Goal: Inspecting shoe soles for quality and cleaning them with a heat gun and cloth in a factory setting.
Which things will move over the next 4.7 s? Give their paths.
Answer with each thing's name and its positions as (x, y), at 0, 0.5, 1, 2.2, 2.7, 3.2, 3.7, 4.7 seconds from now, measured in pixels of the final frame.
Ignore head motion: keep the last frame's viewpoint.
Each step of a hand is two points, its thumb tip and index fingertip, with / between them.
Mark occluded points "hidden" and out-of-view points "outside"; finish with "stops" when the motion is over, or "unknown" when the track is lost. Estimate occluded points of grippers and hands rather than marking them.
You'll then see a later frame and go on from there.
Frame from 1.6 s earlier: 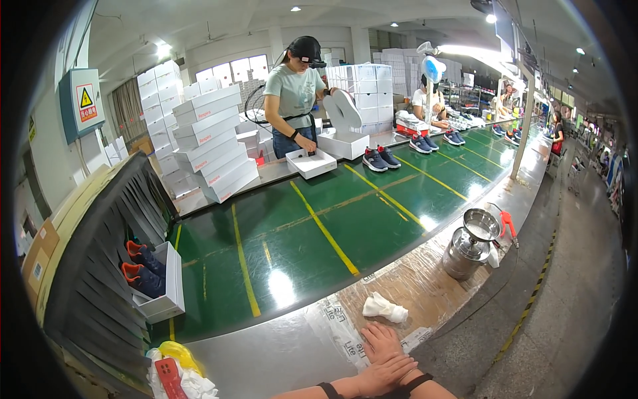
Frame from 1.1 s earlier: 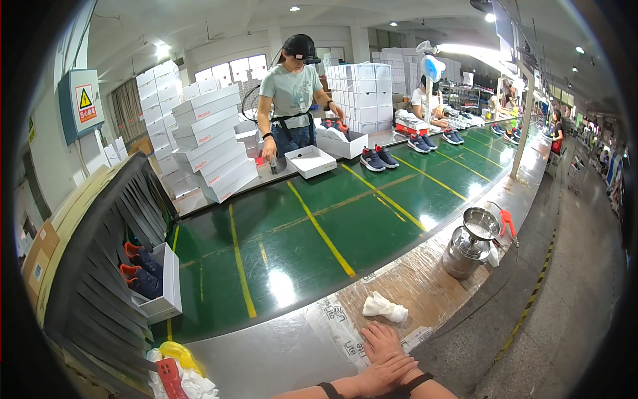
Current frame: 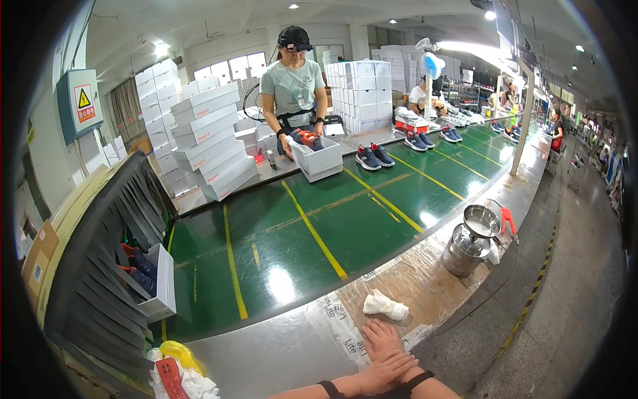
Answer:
white cloth: (385, 306) (385, 306) (385, 306) (385, 306) (382, 310) (377, 311) (395, 302) (399, 278)
navy and orange sneaker: (303, 142) (303, 142) (303, 142) (303, 142) (292, 200) (285, 194) (349, 301) (363, 325)
right hand: (365, 343)/(364, 328) (365, 343)/(363, 328) (365, 343)/(364, 329) (370, 346)/(367, 331) (394, 329)/(398, 307) (387, 328)/(388, 308) (406, 323)/(404, 301) (404, 291)/(396, 279)

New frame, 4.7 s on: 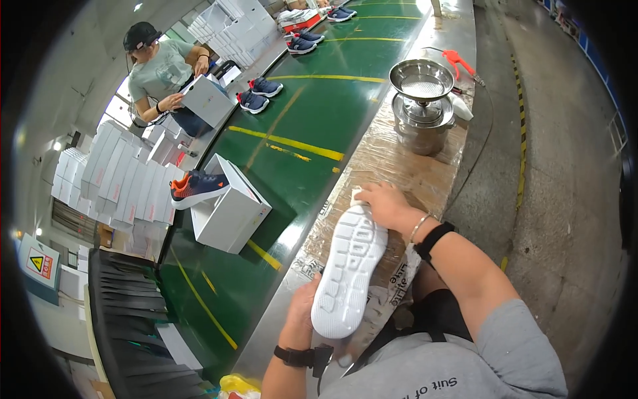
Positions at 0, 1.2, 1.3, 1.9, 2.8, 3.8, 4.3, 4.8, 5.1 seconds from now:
white cloth: (358, 195) (350, 232) (353, 232) (362, 242) (315, 313) (361, 260) (356, 269) (367, 260) (378, 264)
navy and orange sneaker: (349, 269) (215, 224) stops
navy and orange sneaker: (199, 188) (203, 196) (201, 196) (179, 196) (343, 270) (207, 226) (186, 223) (165, 245) (165, 245)
left hand: (317, 274)/(335, 277) (192, 205)/(187, 198) (192, 209)/(187, 201) (159, 210)/(160, 218) (320, 283)/(338, 284) (191, 245)/(184, 242) (181, 231)/(182, 225) (222, 388)/(221, 388) outside
right hand: (372, 207)/(356, 197) (374, 237)/(361, 227) (375, 237)/(363, 226) (392, 257)/(373, 239) (344, 313)/(319, 310) (387, 269)/(365, 261) (381, 275)/(362, 269) (379, 258)/(366, 247) (388, 262)/(375, 249)

